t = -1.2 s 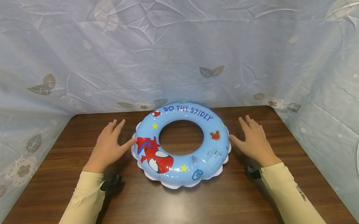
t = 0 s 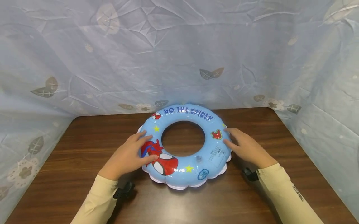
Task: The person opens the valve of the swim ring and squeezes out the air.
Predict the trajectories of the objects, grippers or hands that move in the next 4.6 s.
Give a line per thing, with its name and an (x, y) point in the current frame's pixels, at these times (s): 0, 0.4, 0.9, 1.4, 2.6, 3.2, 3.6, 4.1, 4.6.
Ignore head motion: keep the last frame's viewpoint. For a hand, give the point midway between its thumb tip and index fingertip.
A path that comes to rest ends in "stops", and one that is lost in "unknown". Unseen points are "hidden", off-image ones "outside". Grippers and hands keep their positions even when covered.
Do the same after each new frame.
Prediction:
left hand: (154, 148) (155, 150) (162, 147) (163, 151) (165, 150) (164, 153) (165, 153) (169, 156) (162, 150)
right hand: (223, 136) (222, 132) (208, 147) (200, 157) (208, 150) (208, 147) (208, 145) (212, 139) (214, 137)

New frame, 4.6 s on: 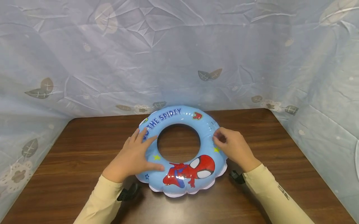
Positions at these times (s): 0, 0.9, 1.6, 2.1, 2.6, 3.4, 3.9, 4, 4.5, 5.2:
left hand: (161, 152) (159, 153) (167, 155) (171, 162) (175, 166) stops
right hand: (212, 139) (216, 133) (191, 161) (190, 166) stops

